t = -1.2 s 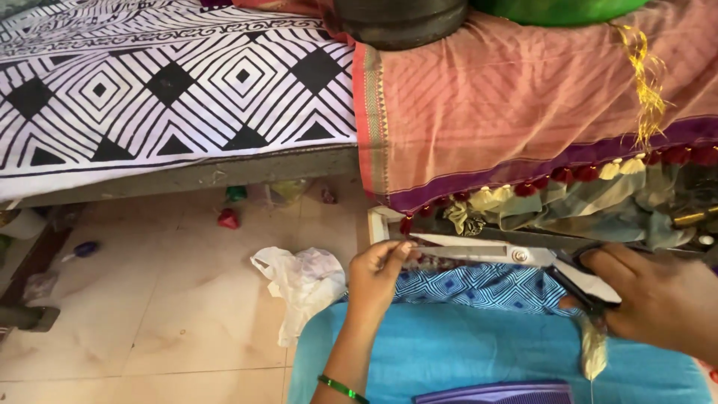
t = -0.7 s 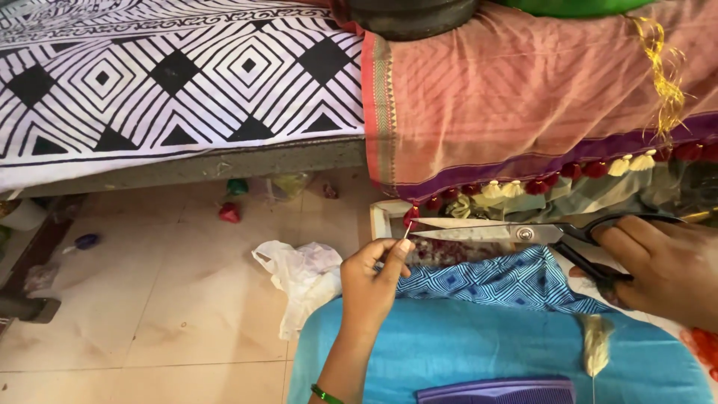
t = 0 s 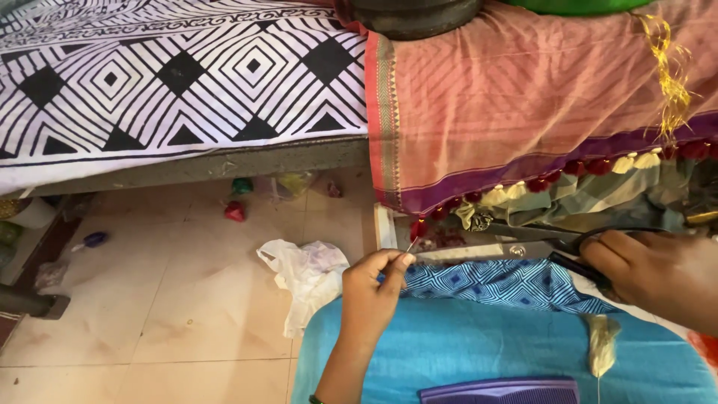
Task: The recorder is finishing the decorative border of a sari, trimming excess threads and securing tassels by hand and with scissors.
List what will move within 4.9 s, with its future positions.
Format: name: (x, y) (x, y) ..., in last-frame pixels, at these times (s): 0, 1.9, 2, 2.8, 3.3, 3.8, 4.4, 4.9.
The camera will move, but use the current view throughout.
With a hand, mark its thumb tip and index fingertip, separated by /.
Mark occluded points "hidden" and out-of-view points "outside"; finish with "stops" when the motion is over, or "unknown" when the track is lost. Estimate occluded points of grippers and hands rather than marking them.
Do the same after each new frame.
black-handled tailor's scissors: (532, 249) (526, 369) (526, 369) (527, 369) (531, 256) (495, 229) (553, 327) (566, 376)
left hand: (409, 257)/(408, 257) (405, 205)/(407, 210) (402, 205)/(404, 213) (424, 202)/(426, 213) (421, 225)/(431, 223) (426, 229)/(435, 231) (412, 218)/(403, 186) (418, 202)/(430, 198)

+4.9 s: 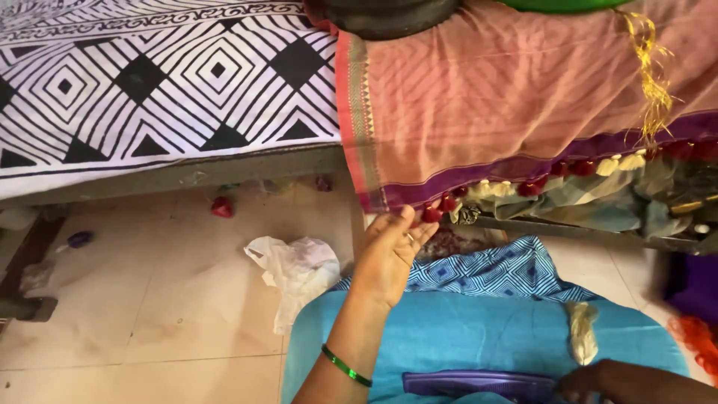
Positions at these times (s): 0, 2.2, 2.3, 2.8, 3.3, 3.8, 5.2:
black-handled tailor's scissors: (550, 396) (468, 295) (468, 295) (516, 381) outside outside outside
cream-gold thread bundle: (582, 331) (582, 331) (582, 331) (582, 331) (543, 330) (499, 359) (434, 282)
left hand: (403, 209)/(416, 205) (357, 67)/(339, 68) (377, 163)/(369, 163) (512, 370)/(511, 341) outside (491, 382)/(488, 383) (436, 257)/(445, 256)

